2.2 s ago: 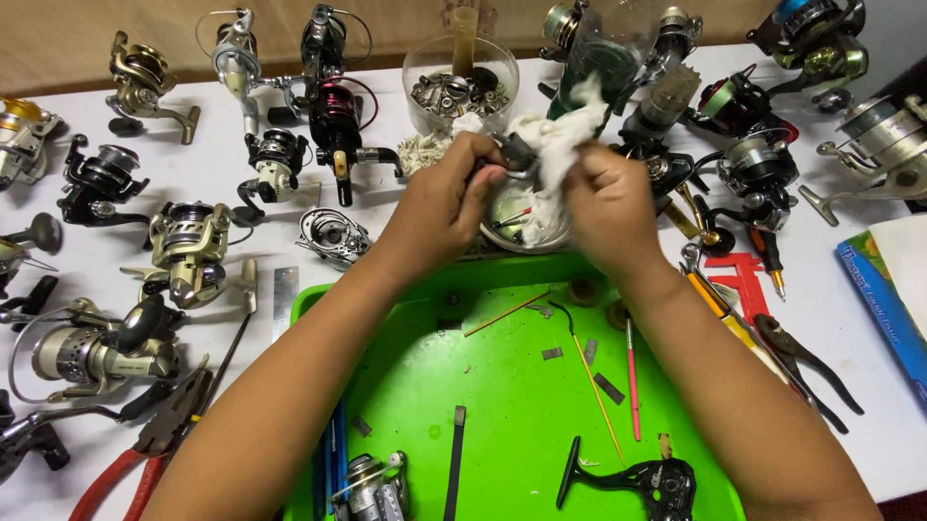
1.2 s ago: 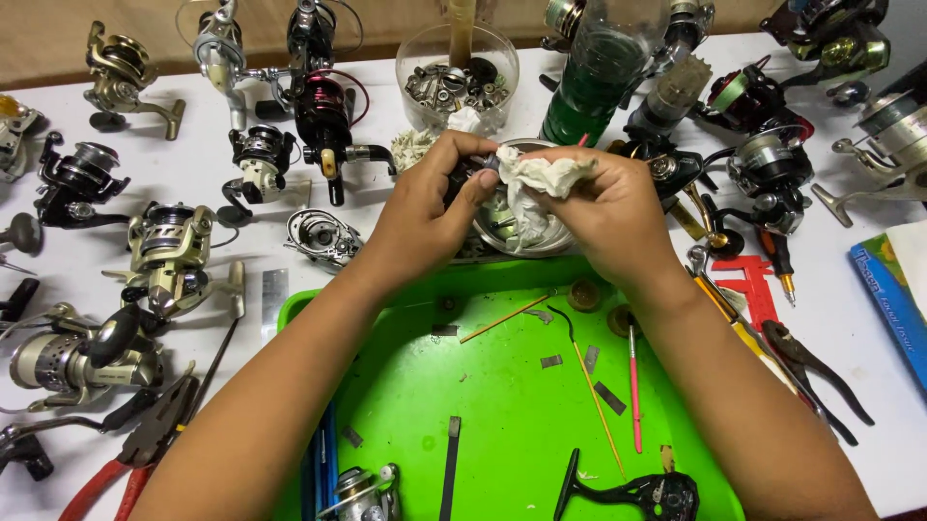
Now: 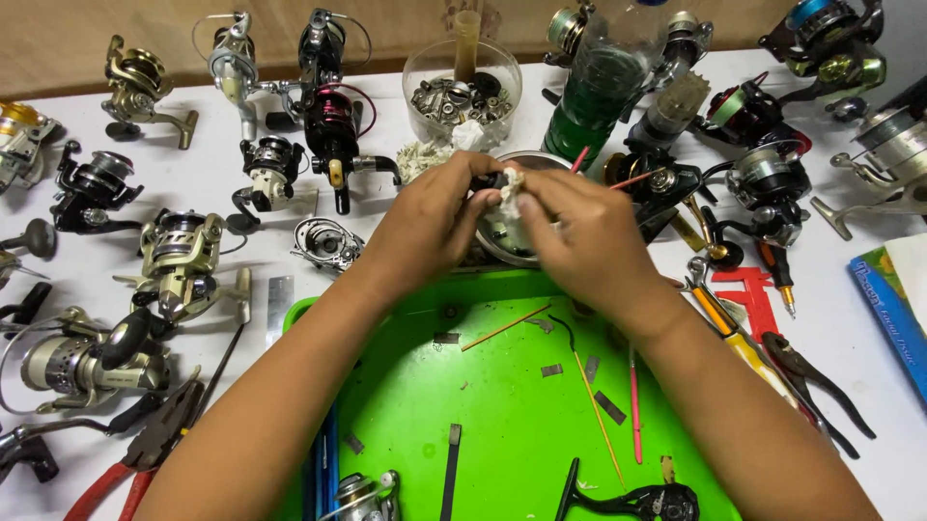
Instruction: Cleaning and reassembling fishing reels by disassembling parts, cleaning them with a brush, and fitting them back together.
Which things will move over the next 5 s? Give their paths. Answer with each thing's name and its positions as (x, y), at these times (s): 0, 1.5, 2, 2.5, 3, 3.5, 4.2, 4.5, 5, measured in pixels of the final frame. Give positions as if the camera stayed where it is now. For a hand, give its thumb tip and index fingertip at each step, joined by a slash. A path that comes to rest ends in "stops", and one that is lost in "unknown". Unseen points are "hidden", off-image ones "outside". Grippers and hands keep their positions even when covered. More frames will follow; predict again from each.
crumpled white tissue: (508, 197) (511, 218) (529, 197) (540, 187) (553, 163) (518, 211) (544, 219) stops
grey reel crank handle: (487, 181) (509, 179) (517, 166) (508, 174) (502, 179) (516, 191) (535, 208) (522, 187) (509, 182)
left hand: (500, 196)/(500, 168) (474, 183)/(486, 137) (496, 190)/(505, 127) (466, 179)/(481, 152) (477, 191)/(488, 183) (490, 200)/(506, 197) (504, 217)/(514, 214) (488, 202)/(505, 192) (480, 186)/(495, 166)
right hand: (517, 198)/(509, 185) (510, 204)/(503, 189) (538, 172)/(525, 156) (571, 156)/(546, 143) (562, 154)/(544, 151) (528, 181)/(510, 182) (534, 176)/(527, 205) (556, 161)/(538, 159) (534, 180)/(532, 161)

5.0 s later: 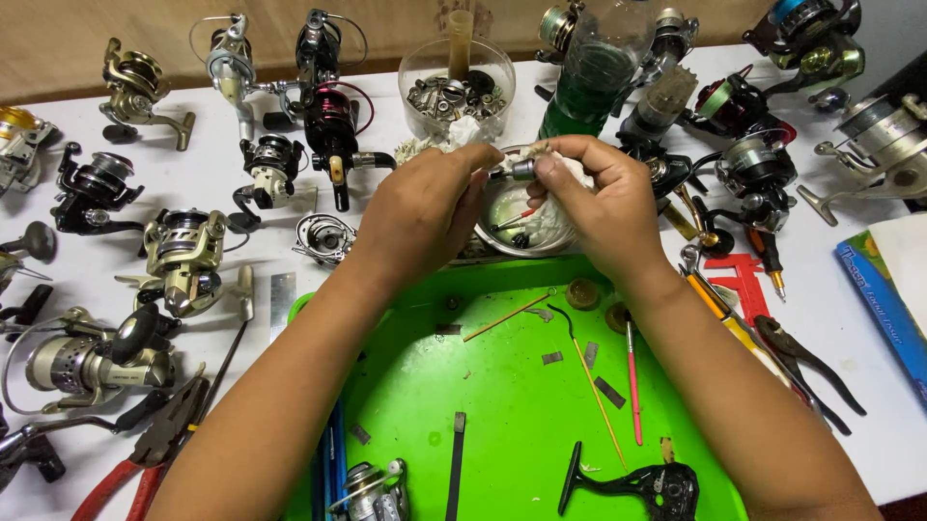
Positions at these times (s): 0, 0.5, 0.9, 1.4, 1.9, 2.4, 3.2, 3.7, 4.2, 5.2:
crumpled white tissue: (550, 205) (552, 200) (554, 197) (560, 178) (561, 175) (519, 158) (544, 171) (500, 187) (535, 225) (524, 203)
grey reel crank handle: (510, 171) (512, 170) (493, 173) (481, 183) (480, 184) (463, 182) (456, 153) (458, 157) (470, 198) (472, 198)
left hand: (482, 175)/(496, 155) (485, 178)/(502, 159) (492, 178)/(496, 144) (495, 181)/(499, 162) (500, 185)/(501, 156) (489, 177)/(494, 157) (482, 171)/(484, 159) (488, 183)/(491, 187) (501, 202)/(505, 182) (493, 196)/(496, 179)
right hand: (534, 169)/(531, 151) (530, 175)/(529, 151) (538, 168)/(533, 149) (527, 187)/(537, 154) (529, 185)/(539, 163) (529, 180)/(514, 152) (555, 166)/(551, 124) (510, 188)/(498, 168) (529, 198)/(527, 169) (515, 198)/(503, 192)

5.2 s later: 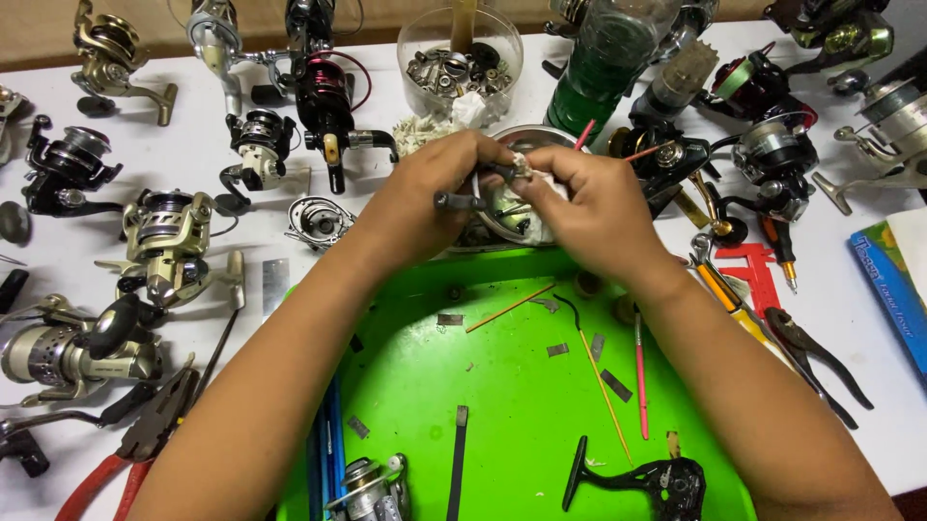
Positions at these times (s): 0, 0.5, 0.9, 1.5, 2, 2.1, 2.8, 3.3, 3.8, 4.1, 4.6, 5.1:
crumpled white tissue: (533, 185) (550, 156) (528, 169) (514, 153) (544, 173) (514, 164) (528, 173) (521, 162) (512, 172) (551, 185) (535, 157) (582, 160)
grey reel crank handle: (478, 179) (463, 150) (461, 174) (448, 145) (471, 173) (456, 161) (451, 140) (448, 138) (447, 141) (461, 164) (433, 132) (433, 150)
left hand: (500, 177)/(505, 159) (494, 159)/(502, 140) (496, 169)/(501, 145) (498, 163)/(509, 147) (504, 170)/(502, 149) (501, 166)/(503, 154) (482, 153)/(489, 160) (480, 151)/(485, 157) (491, 169)/(495, 165) (504, 172)/(501, 159) (468, 144)/(485, 142) (473, 142)/(491, 128)
right hand: (523, 180)/(511, 173) (539, 155)/(552, 139) (530, 167)/(526, 148) (524, 162)/(515, 136) (539, 165)/(534, 149) (535, 168)/(527, 164) (516, 173)/(503, 152) (516, 165)/(504, 151) (510, 176)/(505, 170) (527, 171)/(516, 172) (531, 165)/(527, 135) (585, 121)/(576, 117)

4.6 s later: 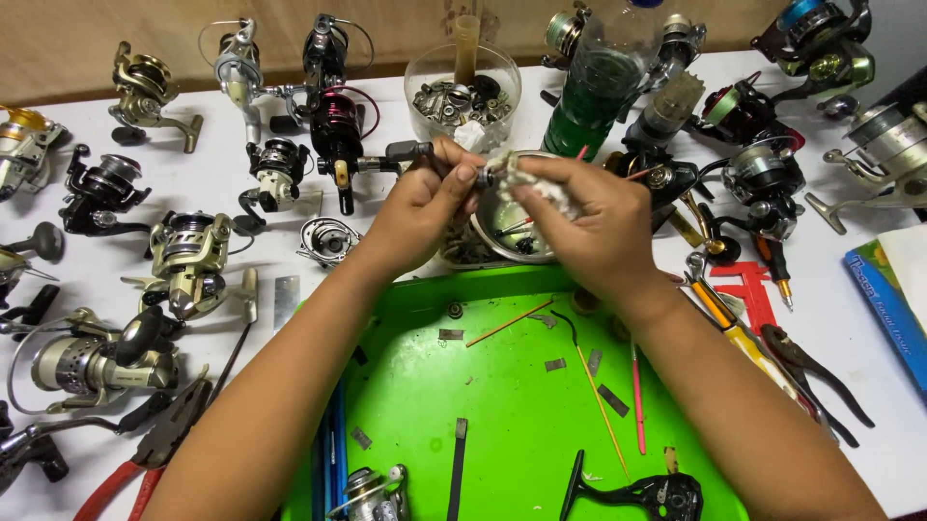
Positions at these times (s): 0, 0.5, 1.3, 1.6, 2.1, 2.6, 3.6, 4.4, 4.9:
crumpled white tissue: (530, 182) (573, 185) (524, 352) stops
grey reel crank handle: (435, 161) (435, 176) (481, 211) (502, 204) (501, 208) (503, 215) (512, 201) (505, 202) (567, 180)
left hand: (466, 171)/(483, 169) (471, 169)/(488, 156) (503, 203)/(521, 150) (512, 218)/(523, 189) (511, 223)/(509, 189) (512, 225)/(507, 203) (511, 221)/(507, 200) (512, 222)/(507, 209) (496, 202)/(515, 181)
right hand: (523, 190)/(518, 163) (572, 150)/(566, 146) (517, 234)/(513, 203) (535, 228)/(538, 196) (546, 217)/(549, 190) (540, 220)/(546, 194) (547, 215)/(559, 185) (543, 218)/(543, 186) (599, 167)/(626, 123)

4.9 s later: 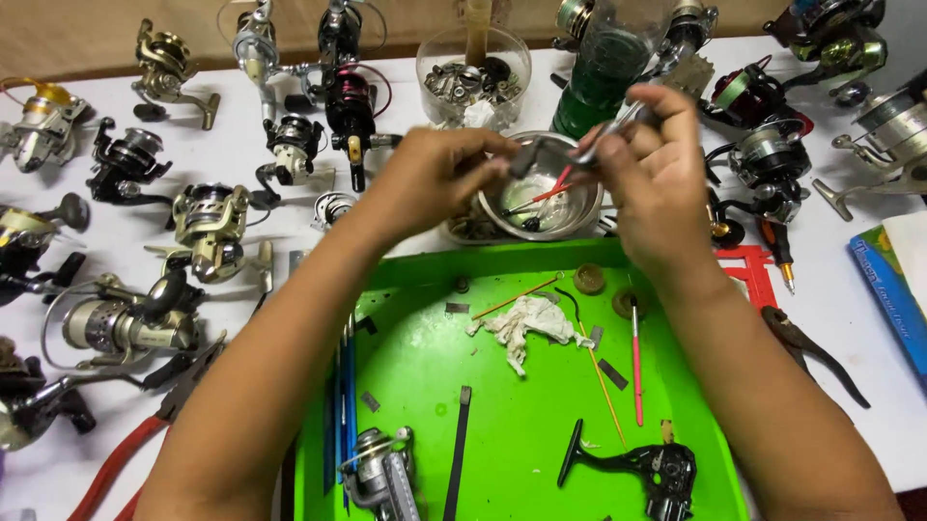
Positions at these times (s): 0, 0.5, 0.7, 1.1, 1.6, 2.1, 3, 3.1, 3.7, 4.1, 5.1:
crumpled white tissue: (527, 323) (527, 323) (527, 323) (557, 323) (526, 262) (501, 267) (473, 254) (478, 279) (397, 215) (396, 232) (405, 336)
grey reel crank handle: (572, 153) (588, 189) (600, 206) (592, 239) (570, 255) (533, 253) (518, 247) (510, 263) (501, 300) (492, 351) (474, 471)
left hand: (502, 175)/(522, 155) (499, 205)/(490, 224) (524, 305)/(549, 268) (544, 314)/(544, 309) (510, 261)/(535, 224) (489, 266)/(493, 263) (461, 246)/(485, 215) (497, 271)/(507, 241) (422, 219)/(433, 247) (418, 238)/(430, 218) (430, 303)/(404, 305)
right hand: (603, 140)/(632, 98) (620, 166)/(656, 122) (628, 190)/(654, 151) (604, 237)/(607, 196) (560, 263)/(549, 232) (540, 268)/(534, 235) (527, 261)/(519, 236) (524, 274)/(514, 249) (510, 311)/(511, 292) (523, 364)/(515, 347) outside/(402, 507)

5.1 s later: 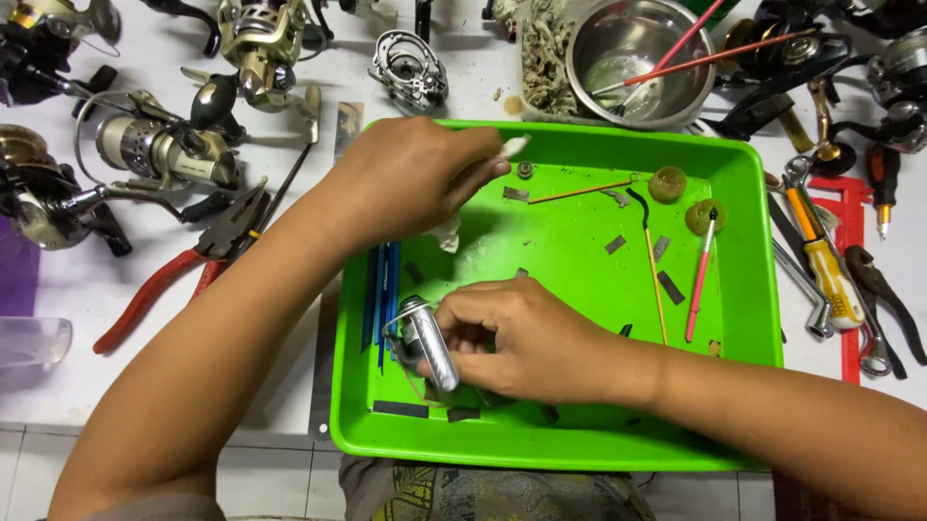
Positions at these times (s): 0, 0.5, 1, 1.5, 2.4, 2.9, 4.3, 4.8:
crumpled white tissue: (471, 195) (469, 238) (480, 226) stops
grey reel crank handle: (533, 336) (512, 389) (512, 389) (512, 389) hidden hidden hidden hidden
silver spinning reel body: (420, 344) (601, 229) (675, 107) (615, 74) (587, 118) (590, 106) (587, 99) (586, 96)
left hand: (499, 168)/(468, 167) (464, 212)/(472, 207) (595, 163)/(589, 111) (643, 81)/(633, 20) (613, 136)/(598, 88) (611, 117)/(594, 76) (613, 99)/(611, 77) (610, 88)/(608, 66)
right hand: (420, 371)/(451, 360) (637, 213)/(633, 209) (687, 152)/(711, 124) (678, 134)/(646, 125) (675, 70)/(652, 58) (669, 72)/(660, 56) (667, 49)/(659, 25) (660, 75)/(660, 50)

